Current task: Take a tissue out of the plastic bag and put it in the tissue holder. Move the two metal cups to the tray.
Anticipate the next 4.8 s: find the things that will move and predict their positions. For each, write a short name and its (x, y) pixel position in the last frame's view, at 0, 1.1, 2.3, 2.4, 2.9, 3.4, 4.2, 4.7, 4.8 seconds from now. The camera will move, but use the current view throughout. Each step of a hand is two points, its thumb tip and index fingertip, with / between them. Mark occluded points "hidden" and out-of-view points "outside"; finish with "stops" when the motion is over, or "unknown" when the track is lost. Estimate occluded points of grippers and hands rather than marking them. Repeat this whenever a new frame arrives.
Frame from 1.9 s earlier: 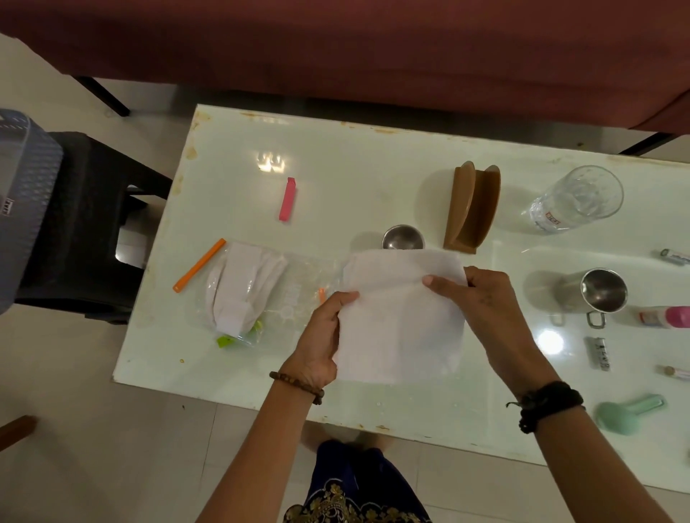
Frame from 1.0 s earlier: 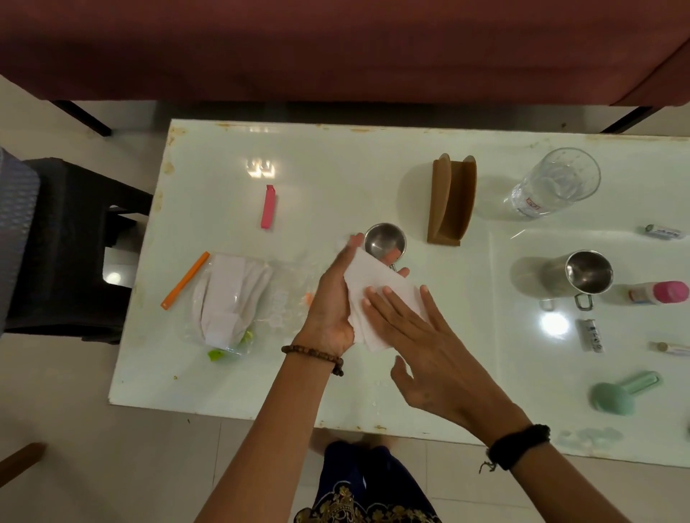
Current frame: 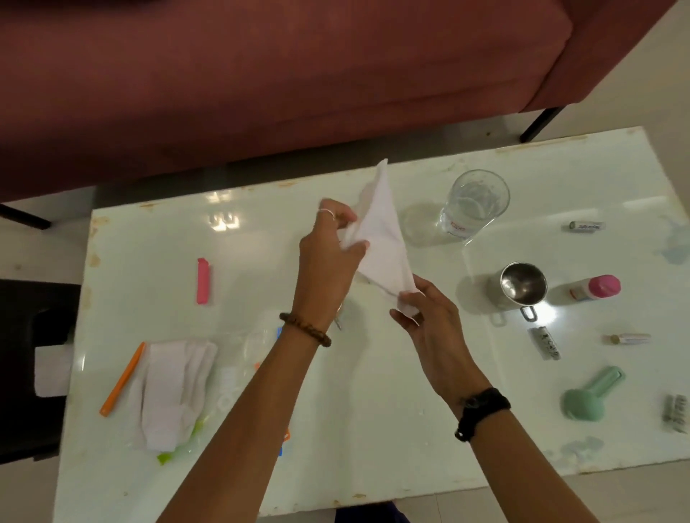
small steel cup: (312, 298) (312, 298) (350, 312) (353, 320) (204, 350) outside outside stops
larger steel cup: (520, 286) (520, 286) (517, 286) (512, 290) (296, 328) outside outside outside outside
left hand: (366, 233)/(350, 214) (366, 231)/(348, 226) (359, 328)/(368, 333) (361, 336)/(370, 340) (202, 366)/(206, 372) outside outside outside outside
right hand: (399, 295)/(394, 279) (398, 289)/(405, 284) (525, 297)/(512, 315) (519, 306)/(504, 318) (302, 350)/(299, 366) outside outside outside outside

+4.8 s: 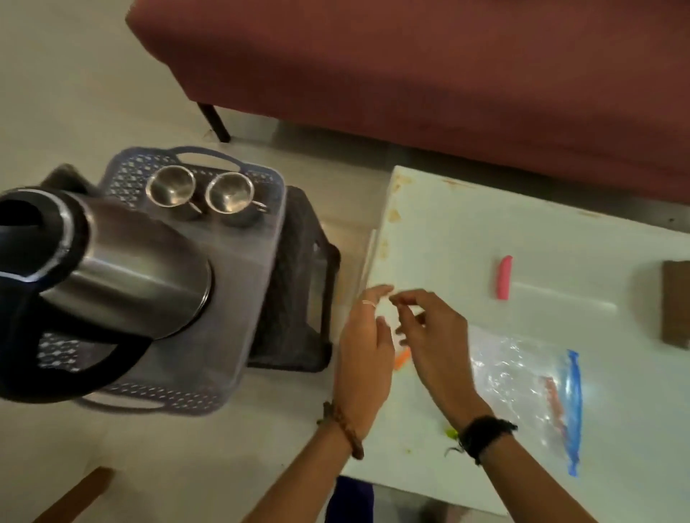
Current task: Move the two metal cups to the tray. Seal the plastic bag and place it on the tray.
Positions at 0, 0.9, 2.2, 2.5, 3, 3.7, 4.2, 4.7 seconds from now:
clear zip bag of tissues: (517, 390) (526, 396) (552, 381) (548, 364) (518, 314) (215, 167) (196, 171) (174, 168)
left hand: (386, 312)/(399, 281) (574, 397)/(579, 371) (534, 278)/(547, 290) (534, 273)/(548, 278) (457, 340)/(448, 333) (222, 221)/(187, 211) (195, 208)/(141, 227) (192, 211)/(143, 224)
right hand: (402, 303)/(388, 296) (587, 402)/(587, 384) (626, 440)/(628, 433) (562, 398)/(557, 378) (565, 370)/(552, 367) (236, 182)/(217, 187) (206, 162)/(203, 171) (188, 200)/(188, 180)

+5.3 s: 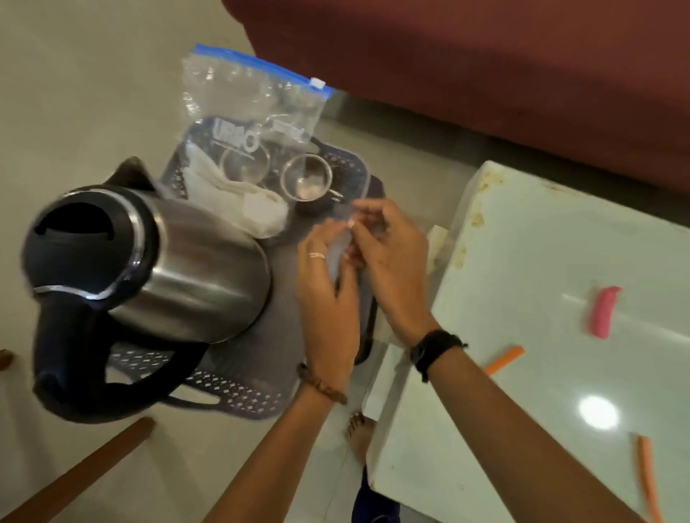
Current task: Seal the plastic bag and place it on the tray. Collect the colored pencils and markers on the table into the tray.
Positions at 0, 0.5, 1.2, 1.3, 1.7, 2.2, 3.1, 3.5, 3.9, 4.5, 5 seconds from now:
pink bag clip: (604, 312) (604, 312) (615, 327) (607, 332) (302, 306) (270, 326) (277, 339) stops
lime green bag clip: (546, 482) (546, 482) (627, 412) (629, 400) (350, 317) (282, 336) (328, 365) (351, 380) hidden hidden hidden
long orange bag clip: (502, 361) (502, 361) (502, 361) (502, 361) (502, 361) (502, 361) (515, 369) (533, 405) (300, 307) (282, 298) (291, 303)
long orange bag clip: (648, 478) (648, 478) (648, 478) (648, 478) (648, 478) (650, 475) (655, 469) (613, 466) (341, 345) hidden hidden
left hand: (348, 251)/(342, 215) (578, 379)/(588, 371) (613, 343)/(626, 336) (607, 351)/(623, 341) (308, 335)/(307, 331) (277, 330)/(276, 317) (506, 395)/(515, 365) (546, 417)/(537, 382) (311, 334)/(300, 314) (299, 313)/(298, 301) (626, 414)/(653, 413)
right hand: (356, 221)/(352, 206) (567, 447)/(578, 440) (630, 434)/(640, 430) (621, 422)/(637, 419) (339, 348)/(366, 355) (279, 321)/(292, 339) (674, 497)/(665, 478) (616, 465)/(638, 451) (336, 344)/(355, 319) (292, 296)/(292, 275) (639, 407)/(654, 387)

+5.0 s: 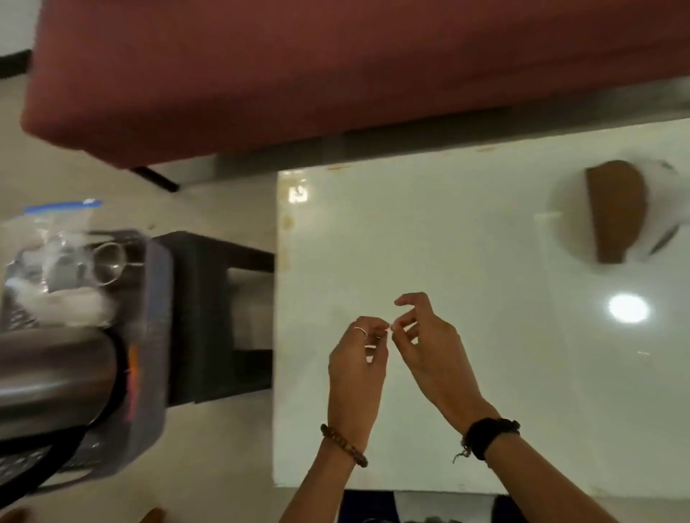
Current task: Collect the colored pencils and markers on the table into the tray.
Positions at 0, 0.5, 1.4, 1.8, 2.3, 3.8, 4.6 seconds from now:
small white battery: hidden outside outside (632, 320) (143, 346) hidden hidden
small white battery: hidden outside outside outside (149, 339) hidden hidden
left hand: (384, 335)/(393, 326) outside outside (619, 312)/(627, 304) (155, 342)/(140, 329) outside outside
right hand: (391, 325)/(391, 304) outside outside outside/(687, 326) (172, 336)/(172, 317) outside/(686, 333) outside

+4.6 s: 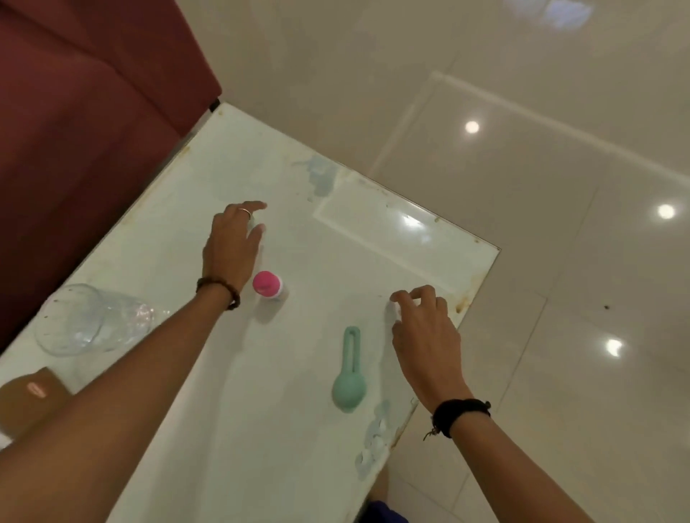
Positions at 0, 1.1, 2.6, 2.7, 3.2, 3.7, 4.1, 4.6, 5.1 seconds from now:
small bottle with pink cap: (268, 285) (268, 285) (268, 285) (268, 285) (268, 285) (272, 281) (133, 432) outside outside
mint green scoop: (349, 380) (349, 380) (349, 380) (349, 380) (349, 380) (344, 348) (216, 438) outside outside
left hand: (258, 224)/(264, 207) outside outside outside (175, 472)/(183, 444) (266, 299)/(281, 279) (137, 441)/(108, 426) outside outside
right hand: (414, 324)/(397, 295) outside outside outside (209, 464)/(202, 467) (342, 394)/(328, 370) (192, 477)/(191, 447) outside outside

